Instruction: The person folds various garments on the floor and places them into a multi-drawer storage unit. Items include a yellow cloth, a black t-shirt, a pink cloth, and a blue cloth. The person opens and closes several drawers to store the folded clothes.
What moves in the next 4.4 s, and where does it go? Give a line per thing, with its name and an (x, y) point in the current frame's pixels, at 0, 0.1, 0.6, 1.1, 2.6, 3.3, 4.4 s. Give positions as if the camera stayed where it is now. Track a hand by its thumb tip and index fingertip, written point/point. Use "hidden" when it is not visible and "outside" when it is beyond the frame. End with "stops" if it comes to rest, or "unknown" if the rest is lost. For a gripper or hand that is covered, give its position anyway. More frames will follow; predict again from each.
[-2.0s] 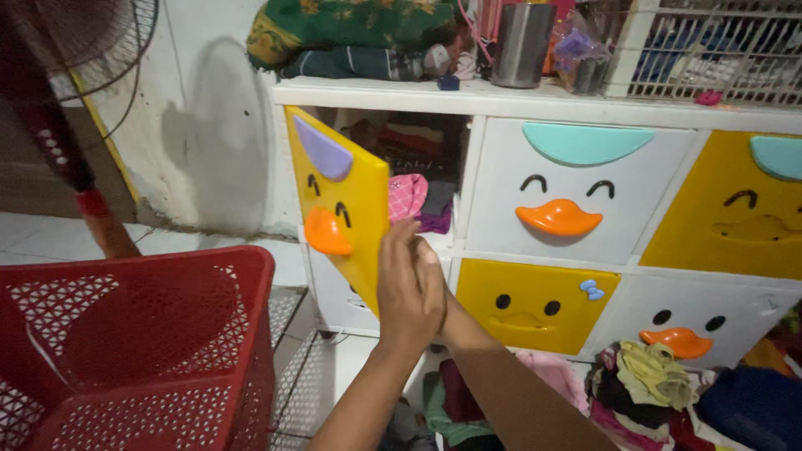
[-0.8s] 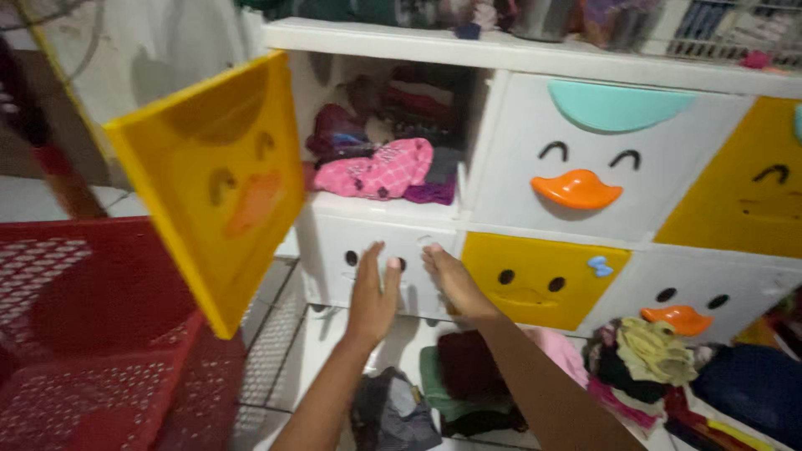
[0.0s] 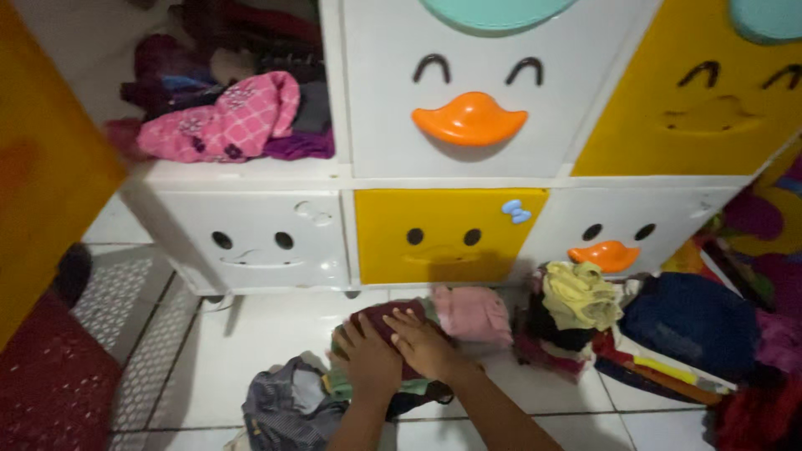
clothes stack with navy top: (687, 332) (687, 332) (687, 332) (722, 321) (549, 171) (199, 37) outside
left hand: (391, 336)/(363, 314) (412, 320)/(392, 290) (639, 321)/(625, 318) (659, 313)/(596, 300) (463, 180)/(457, 185) (141, 43)/(139, 32) (206, 12)/outside
right hand: (393, 338)/(388, 317) (411, 321)/(404, 304) (663, 282)/(680, 263) (676, 306)/(688, 280) (608, 151)/(540, 168) (268, 24)/(246, 34) outside

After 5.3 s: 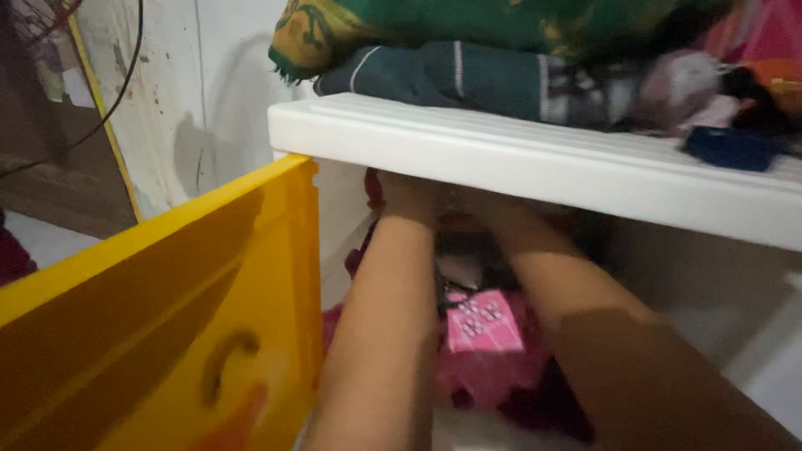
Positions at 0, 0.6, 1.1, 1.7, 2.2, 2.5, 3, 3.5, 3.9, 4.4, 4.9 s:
clothes stack with navy top: (445, 200) (403, 185) stops
red and black printed clothes stack: hidden hidden hidden hidden hidden hidden hidden outside outside (494, 296) (509, 299)
left hand: (447, 179)/(436, 147) (529, 302)/(517, 257) outside outside unknown
right hand: (452, 158)/(458, 127) (571, 299)/(539, 281) outside outside unknown

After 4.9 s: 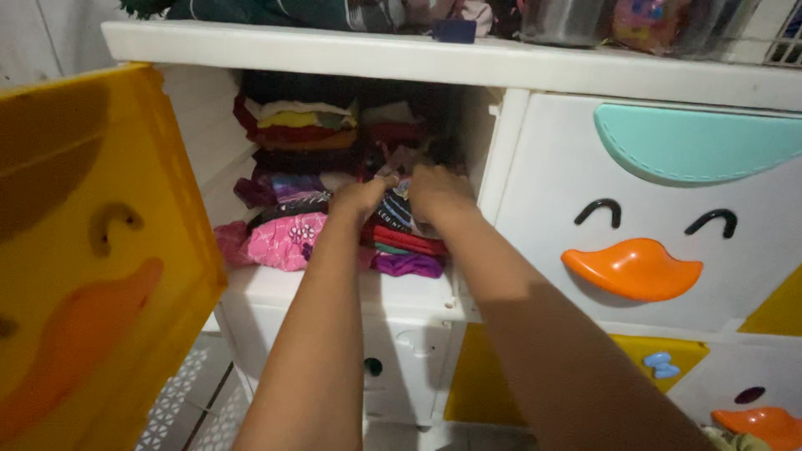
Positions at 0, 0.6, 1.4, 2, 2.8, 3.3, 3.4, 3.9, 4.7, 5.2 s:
yellow duck door with purple cap: (81, 276) (81, 276) (81, 276) (81, 276) (81, 276) (81, 276) (81, 276) (81, 276) outside (229, 315)
red and black printed clothes stack: (407, 210) (423, 196) (416, 207) stops
maroon and green clothes stack: outside outside outside outside (294, 225) (308, 199) (306, 201) (298, 196) (275, 252) hidden
left hand: (395, 177)/(370, 189) (405, 193)/(386, 173) outside outside (227, 200)/(254, 210) (249, 178)/(212, 140) (265, 205)/(243, 132) (307, 268)/(301, 166) (195, 151)/(137, 54) (273, 161)/(255, 169)
right hand: (426, 204)/(422, 184) (415, 218)/(411, 192) outside outside (366, 234)/(366, 219) (348, 188)/(383, 182) (341, 184)/(378, 173) (315, 188)/(309, 164) (232, 162)/(223, 141) (314, 253)/(273, 184)

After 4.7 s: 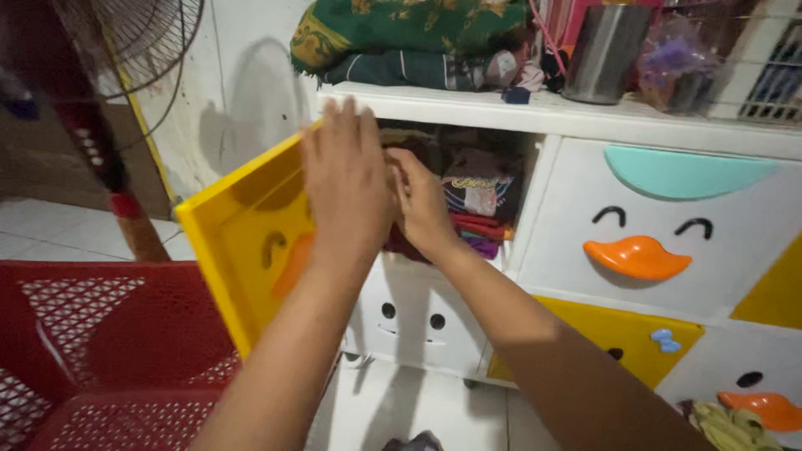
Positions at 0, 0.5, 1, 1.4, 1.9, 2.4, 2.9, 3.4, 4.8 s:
yellow duck door with purple cap: (269, 244) (388, 255) (427, 199) (419, 195) (430, 197) stops
white smiley door without beak: (411, 319) (411, 319) (411, 319) (411, 319) (411, 319) (406, 340) (383, 366) (311, 368) (311, 368)
clothes stack with light pink top: (631, 448) (631, 448) (631, 448) (631, 448) (631, 448) (631, 448) (631, 448) (631, 448) (484, 374)
left hand: (378, 163)/(360, 113) (435, 171)/(410, 174) (487, 257)/(512, 199) (485, 252)/(505, 209) (494, 322)/(504, 286) (496, 346)/(498, 335) (496, 395)/(465, 369) (583, 404)/(554, 389) (469, 364)/(460, 351)
right hand: (386, 169)/(378, 156) (444, 221)/(426, 182) (516, 267)/(523, 196) (520, 253)/(509, 199) (529, 323)/(526, 291) (479, 358)/(474, 342) (497, 394)/(492, 371) (601, 422)/(610, 398) (510, 373)/(525, 357)

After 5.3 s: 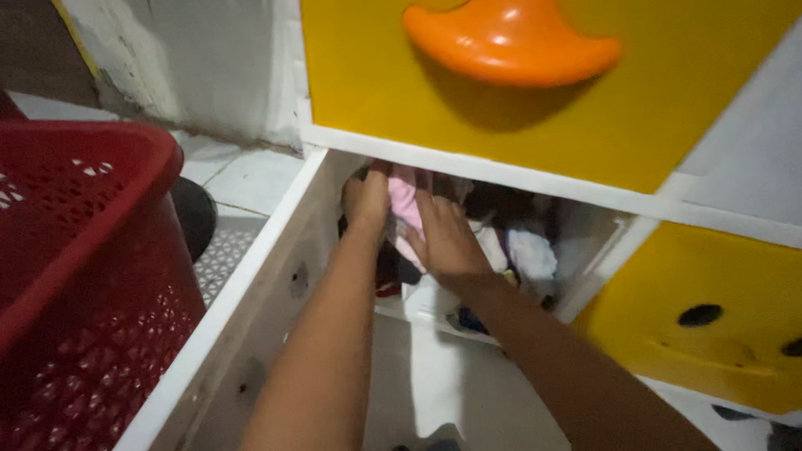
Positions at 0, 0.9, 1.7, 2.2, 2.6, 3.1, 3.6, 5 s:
clothes stack with light pink top: (403, 213) (411, 239) (381, 223) stops
clothes stack with yellow top: outside outside outside outside outside (583, 366) (508, 227) (481, 244)
left hand: (383, 156)/(370, 163) (422, 195)/(402, 198) outside outside outside (551, 385)/(516, 360) (478, 215)/(455, 212) (469, 227)/(436, 185)
right hand: (408, 238)/(419, 194) (426, 224)/(459, 213) outside outside outside (635, 402)/(605, 372) (494, 277)/(492, 248) (468, 231)/(476, 215)

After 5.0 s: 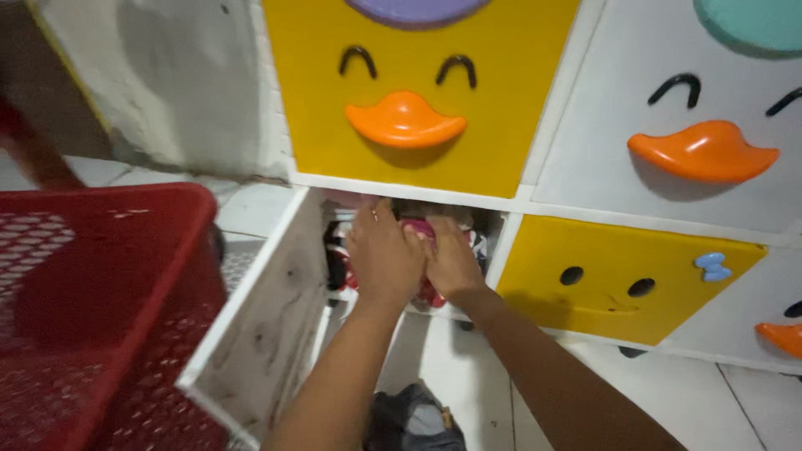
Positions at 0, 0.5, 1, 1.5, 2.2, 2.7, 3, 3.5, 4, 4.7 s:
white smiley door without beak: (269, 326) (355, 333) (403, 258) (400, 255) (407, 253) (407, 253) (407, 253) (407, 253) hidden hidden
yellow door with blue bow: (614, 281) (614, 281) (614, 281) (614, 281) (614, 281) (625, 291) (639, 323) (579, 344) (579, 344) hidden
clothes stack with yellow top: (420, 241) (446, 253) hidden hidden hidden hidden hidden hidden hidden hidden
left hand: (412, 230)/(388, 202) (361, 279)/(320, 248) (477, 261)/(430, 240) (477, 245)/(449, 274) (551, 278)/(541, 292) (724, 369)/(754, 348) (788, 421)/(725, 358) (792, 402)/(718, 371) outside outside
right hand: (417, 233)/(424, 221) (359, 331)/(350, 329) (504, 267)/(488, 277) (503, 262)/(483, 264) (575, 303)/(573, 306) (755, 291)/(749, 273) outside/(780, 349) outside/(788, 364) outside outside

